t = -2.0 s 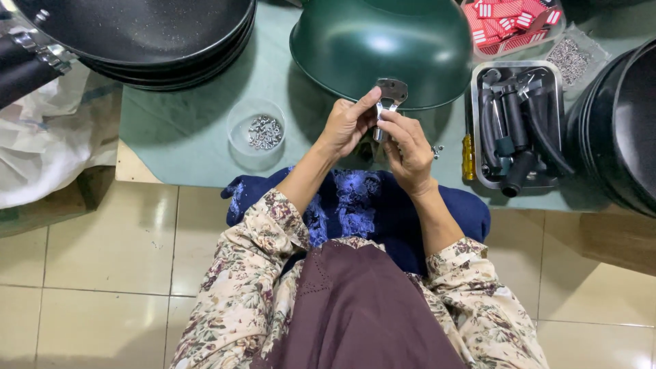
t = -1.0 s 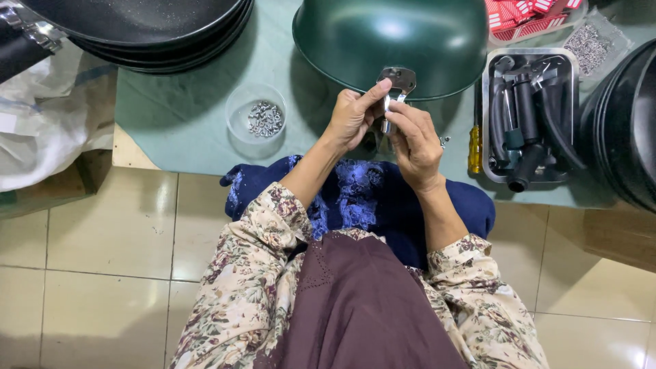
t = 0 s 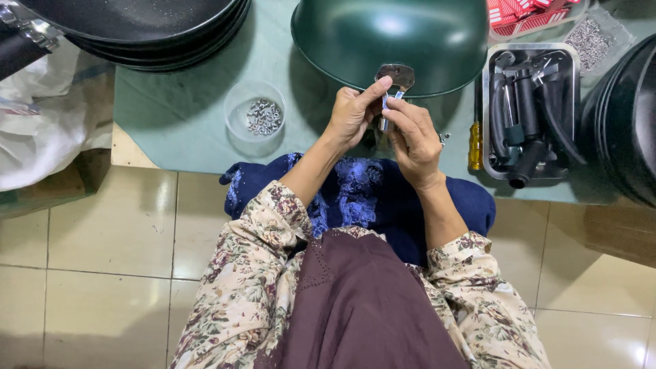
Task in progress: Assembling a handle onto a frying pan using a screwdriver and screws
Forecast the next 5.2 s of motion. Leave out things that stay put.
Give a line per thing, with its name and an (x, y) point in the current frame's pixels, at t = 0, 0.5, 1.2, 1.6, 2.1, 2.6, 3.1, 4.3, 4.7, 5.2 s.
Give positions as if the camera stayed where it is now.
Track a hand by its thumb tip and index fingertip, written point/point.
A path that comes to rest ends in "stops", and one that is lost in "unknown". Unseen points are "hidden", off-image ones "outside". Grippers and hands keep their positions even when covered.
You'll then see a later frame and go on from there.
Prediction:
green frying pan: (390, 34) (389, 32) (389, 29) (387, 28) (387, 25) (388, 27) (387, 25) (397, 26) stops
green patterned cloth: (373, 138) (373, 138) (373, 138) (373, 138) (373, 138) (373, 138) (373, 138) (373, 138) (373, 138) (392, 128)
right hand: (384, 125)/(384, 108) (474, 97)/(474, 89) (439, 133)/(443, 127) (428, 100)/(431, 99) (389, 91)/(397, 62) (389, 87)/(391, 65) (392, 79)/(388, 66) (453, 120)/(458, 117) (424, 132)/(436, 94) (384, 117)/(384, 103)

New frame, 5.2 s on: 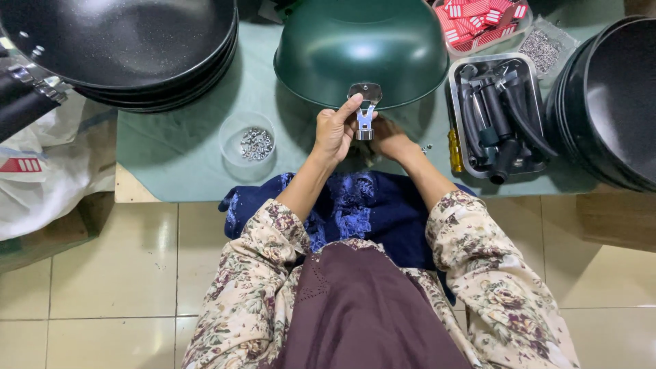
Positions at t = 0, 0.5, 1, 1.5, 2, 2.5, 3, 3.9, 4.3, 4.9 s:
green patterned cloth: (375, 144) (413, 108) (443, 92) (458, 97) stops
small metal nut: hidden hidden hidden hidden hidden (411, 118) (368, 91) (371, 89) stops
right hand: (368, 136)/(367, 123) (424, 104)/(439, 79) (434, 118)/(440, 104) (416, 131)/(415, 136) (417, 135)/(416, 136) (413, 123)/(412, 115) (377, 93)/(372, 86) (373, 91)/(377, 83) (376, 91)/(378, 83) (377, 86)/(377, 79)

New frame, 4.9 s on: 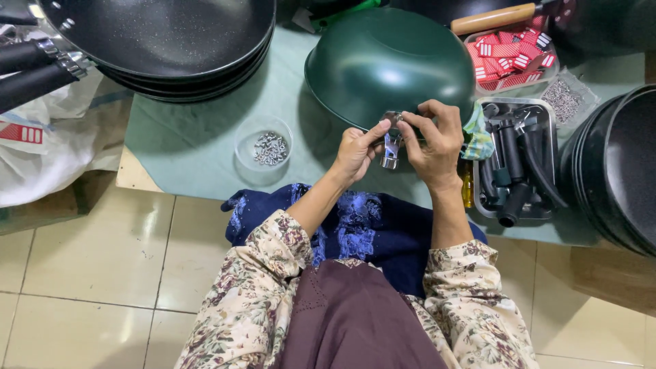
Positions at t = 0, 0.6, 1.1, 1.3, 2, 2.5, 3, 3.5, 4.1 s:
metal handle bracket: (392, 139) (391, 138) (392, 138) (392, 137) (393, 135) (397, 118) (399, 122) (397, 125) (396, 127)
small metal nut: (399, 117) (398, 115) (398, 116) (398, 115) (399, 112) (405, 95) (407, 99) (403, 102) (402, 103)
left hand: (390, 122)/(388, 132) (393, 119)/(391, 131) (394, 120)/(391, 133) (393, 120)/(390, 132) (393, 117)/(392, 130) (398, 100)/(396, 114) (399, 106)/(397, 118) (393, 110)/(392, 123) (393, 111)/(392, 123)
right hand: (403, 118)/(405, 111) (430, 125)/(404, 112) (429, 127)/(404, 117) (427, 126)/(403, 112) (426, 124)/(404, 108) (418, 116)/(410, 88) (410, 101)/(414, 94) (402, 103)/(410, 98) (404, 104)/(408, 100)

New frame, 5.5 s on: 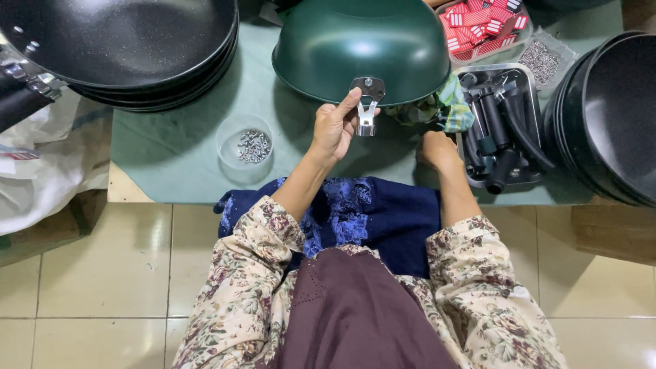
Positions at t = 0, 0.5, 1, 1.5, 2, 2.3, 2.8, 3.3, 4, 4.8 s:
right hand: (423, 154)/(425, 149) (412, 150)/(409, 148) (389, 117)/(391, 111) (377, 102)/(382, 95) (370, 100)/(373, 91) (376, 98)/(375, 90) (397, 88)/(378, 85) (417, 124)/(418, 126) (426, 143)/(425, 147) (409, 111)/(414, 105)

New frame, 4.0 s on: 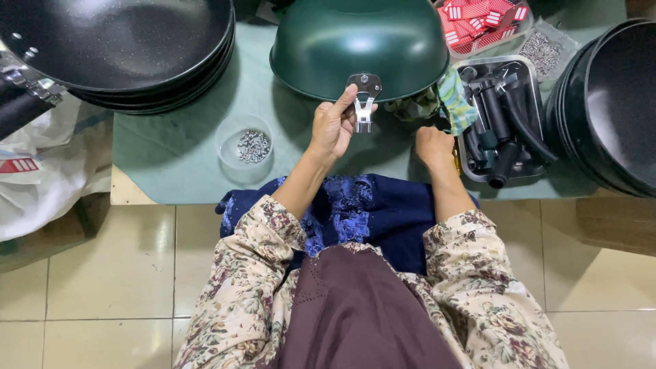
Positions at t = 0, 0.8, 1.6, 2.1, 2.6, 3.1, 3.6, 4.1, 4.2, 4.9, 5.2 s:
small metal nut: hidden (406, 107) (372, 88) stops
right hand: (425, 139)/(425, 143) (405, 107)/(410, 101) (372, 88)/(376, 82) (368, 87)/(381, 85) (365, 86)/(378, 81) (372, 89)/(375, 80) (385, 87)/(381, 74) (404, 94)/(378, 88) (404, 95)/(380, 95) (378, 88)/(376, 78) (374, 88)/(379, 82)

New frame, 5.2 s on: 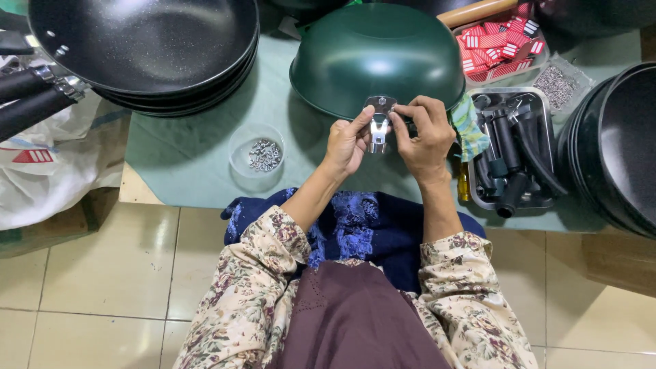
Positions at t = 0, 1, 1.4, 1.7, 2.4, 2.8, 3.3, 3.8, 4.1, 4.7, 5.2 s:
left hand: (375, 106)/(376, 120) (374, 109)/(376, 124) (375, 107)/(379, 120) (373, 110)/(375, 117) (372, 110)/(374, 110) (369, 109)/(367, 101) (367, 109)/(362, 99) (369, 111)/(363, 105) (370, 112)/(366, 104) (373, 116)/(372, 110) (379, 115)/(371, 106)
right hand: (393, 110)/(398, 105) (449, 117)/(450, 114) (440, 165)/(443, 165) (446, 161)/(449, 163) (433, 163)/(441, 162) (395, 139)/(399, 133) (379, 111)/(387, 113) (400, 138)/(407, 138) (410, 153)/(416, 152) (420, 160)/(426, 158) (420, 159)/(425, 155)

